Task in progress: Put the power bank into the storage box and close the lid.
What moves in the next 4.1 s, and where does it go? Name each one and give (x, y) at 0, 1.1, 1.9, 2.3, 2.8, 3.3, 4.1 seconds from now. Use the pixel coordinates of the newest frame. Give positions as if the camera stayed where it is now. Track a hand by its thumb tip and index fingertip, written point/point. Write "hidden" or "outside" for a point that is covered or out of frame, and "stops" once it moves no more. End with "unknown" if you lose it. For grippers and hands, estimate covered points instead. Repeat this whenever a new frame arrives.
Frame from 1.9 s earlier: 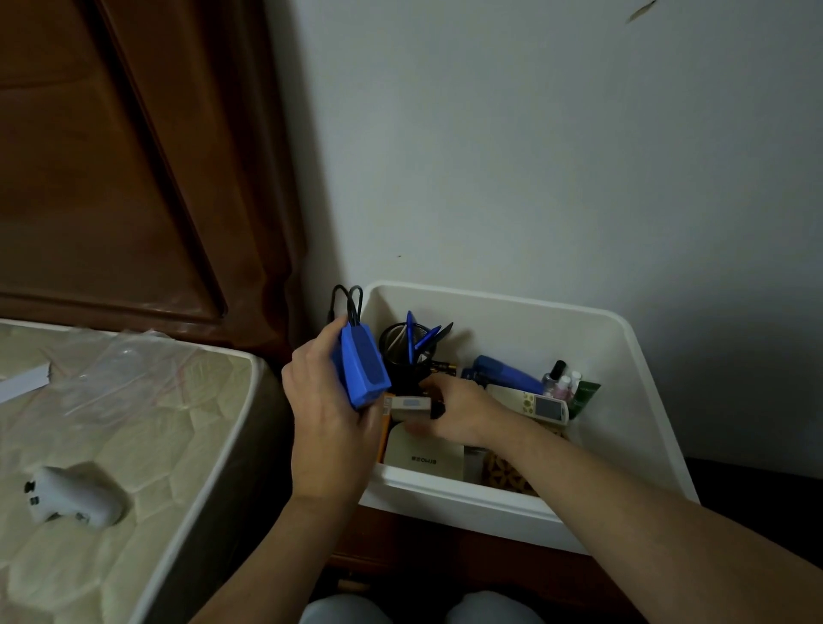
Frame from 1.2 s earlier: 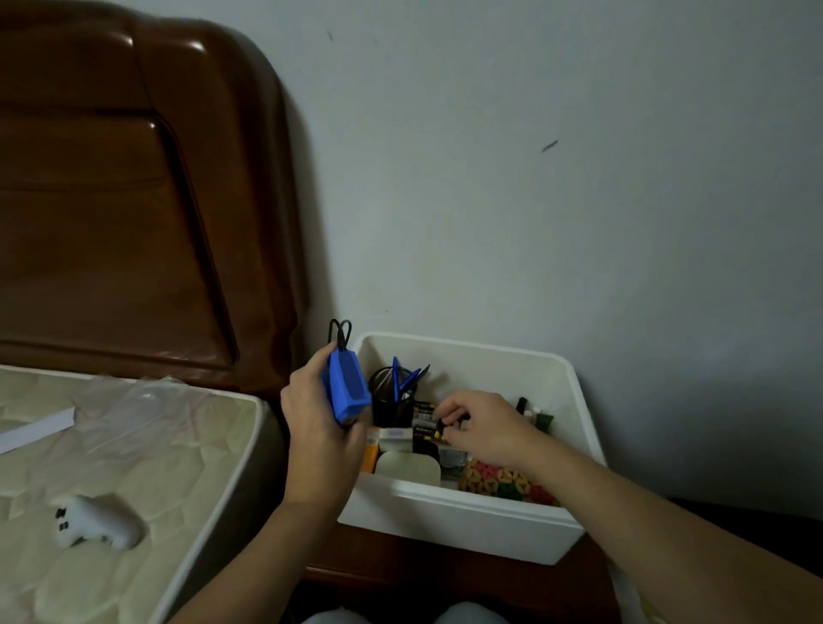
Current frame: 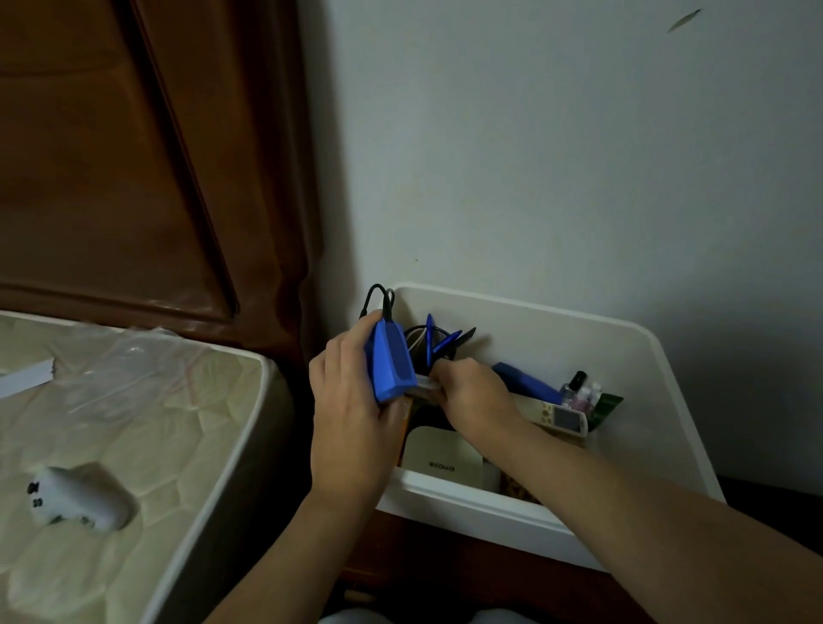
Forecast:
blue power bank with black cable: (391, 359) (373, 354) (550, 377) (548, 347) (559, 427) (559, 491) (584, 504)
left hand: (401, 386)/(377, 320) (391, 376)/(367, 300) (561, 321)/(560, 317) (577, 325)/(556, 323) (551, 432)/(551, 424) (520, 461)/(526, 464) (502, 495)/(514, 481)
right hand: (435, 385)/(433, 384) (506, 358)/(507, 366) (575, 372)/(568, 336) (548, 410)/(572, 293) (566, 472)/(546, 411) (573, 516)/(546, 475) (547, 448)/(553, 421)

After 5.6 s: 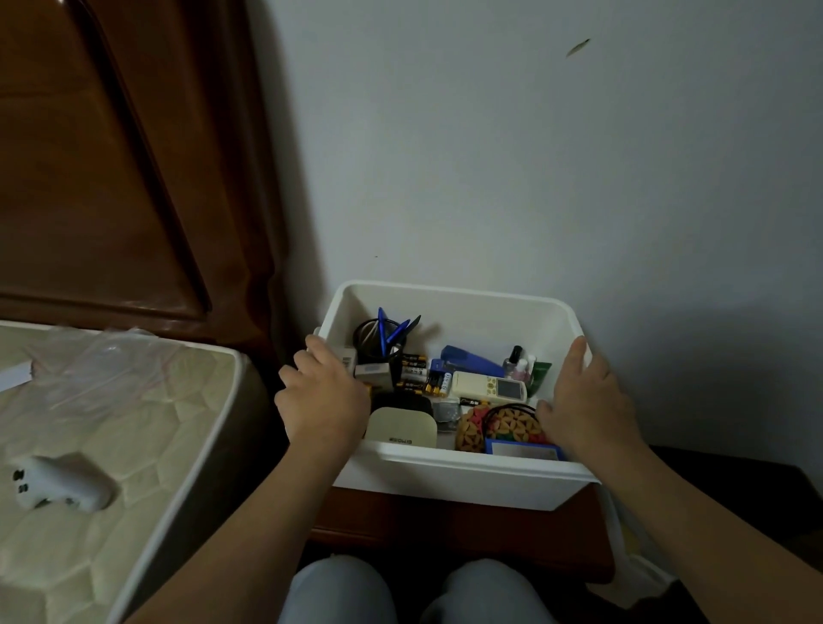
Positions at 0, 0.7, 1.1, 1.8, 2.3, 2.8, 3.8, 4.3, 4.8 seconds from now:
left hand: (350, 373)/(308, 334) (113, 401)/(114, 427) outside outside unknown
right hand: (534, 399)/(586, 335) (458, 340)/(459, 344) outside unknown

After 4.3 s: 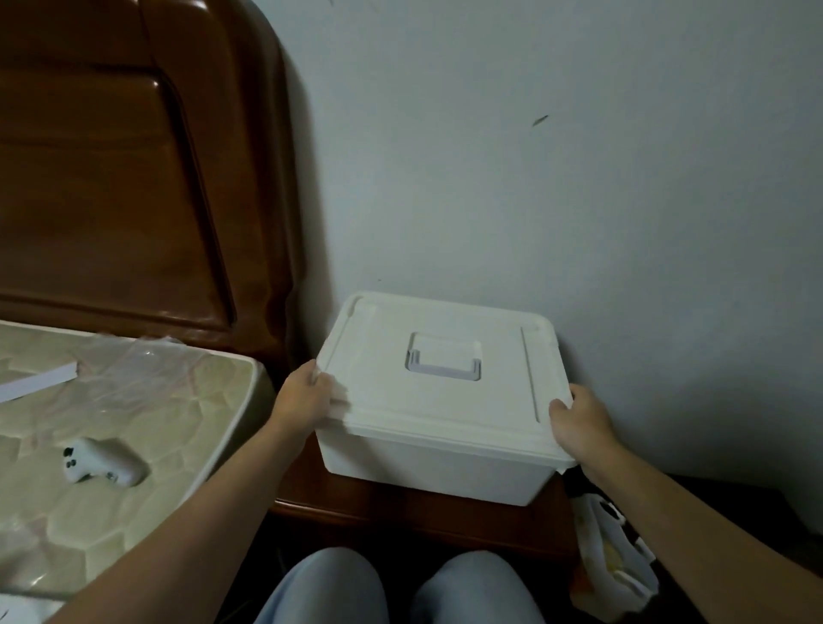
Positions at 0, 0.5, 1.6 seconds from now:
left hand: (322, 380)/(334, 374) (335, 346)/(331, 322) (333, 345)/(325, 365)
right hand: (559, 404)/(561, 395) (536, 365)/(542, 351) (538, 368)/(559, 404)

